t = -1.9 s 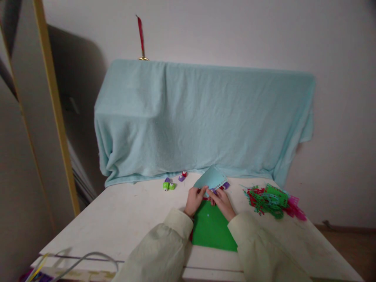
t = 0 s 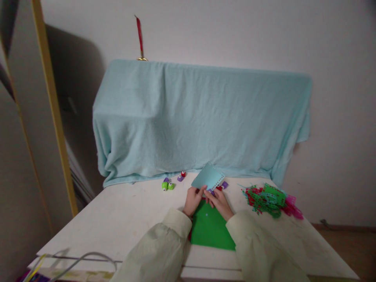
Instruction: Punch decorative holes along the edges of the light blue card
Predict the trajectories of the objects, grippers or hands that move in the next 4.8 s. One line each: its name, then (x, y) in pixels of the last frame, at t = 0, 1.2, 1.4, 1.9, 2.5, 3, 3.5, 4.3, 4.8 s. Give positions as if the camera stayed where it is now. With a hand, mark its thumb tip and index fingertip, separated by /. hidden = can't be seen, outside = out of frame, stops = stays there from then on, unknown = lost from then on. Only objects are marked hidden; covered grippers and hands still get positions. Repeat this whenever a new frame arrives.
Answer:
light blue card: (208, 178) (194, 172) (195, 172) (195, 172) (195, 172) (196, 174) (194, 173) (199, 176) (201, 178)
purple craft punch: (212, 193) (220, 187) (216, 189) (221, 187) (217, 188) (210, 193) stops
left hand: (206, 187)/(204, 195) (196, 182)/(197, 191) (197, 182)/(197, 191) (197, 182)/(197, 191) (198, 182)/(197, 191) (199, 183)/(198, 190) (197, 183)/(197, 190) (201, 184)/(201, 193) (203, 186)/(202, 195)
right hand: (207, 193)/(210, 198) (222, 180)/(214, 188) (218, 182)/(215, 188) (223, 180)/(216, 190) (219, 183)/(214, 193) (209, 191)/(208, 196) (212, 187)/(212, 195) stops

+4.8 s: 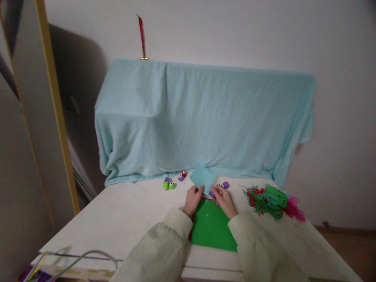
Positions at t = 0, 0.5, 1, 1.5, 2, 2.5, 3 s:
light blue card: (202, 178) (202, 178) (196, 177) (196, 177) (196, 177) (191, 173) (180, 172)
purple craft punch: (213, 193) (217, 191) (218, 191) stops
left hand: (204, 186)/(203, 195) (203, 185)/(202, 195) (198, 184)/(199, 190) (197, 184)/(198, 190) (198, 184)/(198, 189) (192, 182)/(193, 184) (183, 179)/(186, 185)
right hand: (212, 189)/(213, 194) (213, 190)/(215, 190) (213, 190)/(215, 190) (216, 194)/(217, 188) (221, 195)/(215, 189) (216, 214)/(209, 208) (219, 247)/(206, 220)

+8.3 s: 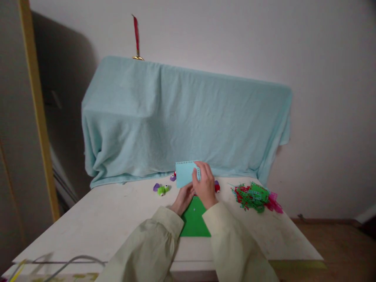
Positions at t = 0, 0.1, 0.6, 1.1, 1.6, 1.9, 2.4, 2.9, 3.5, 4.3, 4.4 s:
light blue card: (187, 173) (187, 173) (192, 174) (187, 177) (185, 176) (187, 177) (189, 177) (189, 177) (191, 181) stops
red craft punch: hidden (208, 186) (206, 186) (209, 178) (213, 185) (216, 185) (213, 182) (213, 186) (211, 188) stops
left hand: (192, 182)/(193, 180) (195, 183)/(195, 181) (198, 184)/(198, 184) (199, 185)/(197, 183) (198, 184)/(196, 185) (200, 185)/(198, 187) (200, 186)/(198, 187) (200, 186)/(198, 190) (202, 188)/(202, 198) stops

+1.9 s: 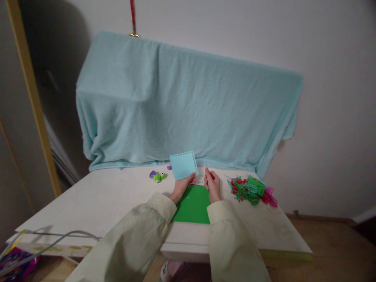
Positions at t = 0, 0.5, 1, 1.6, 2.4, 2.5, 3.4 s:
left hand: (195, 174)/(194, 176) (195, 175)/(193, 176) (195, 175)/(194, 179) (197, 177)/(197, 187) stops

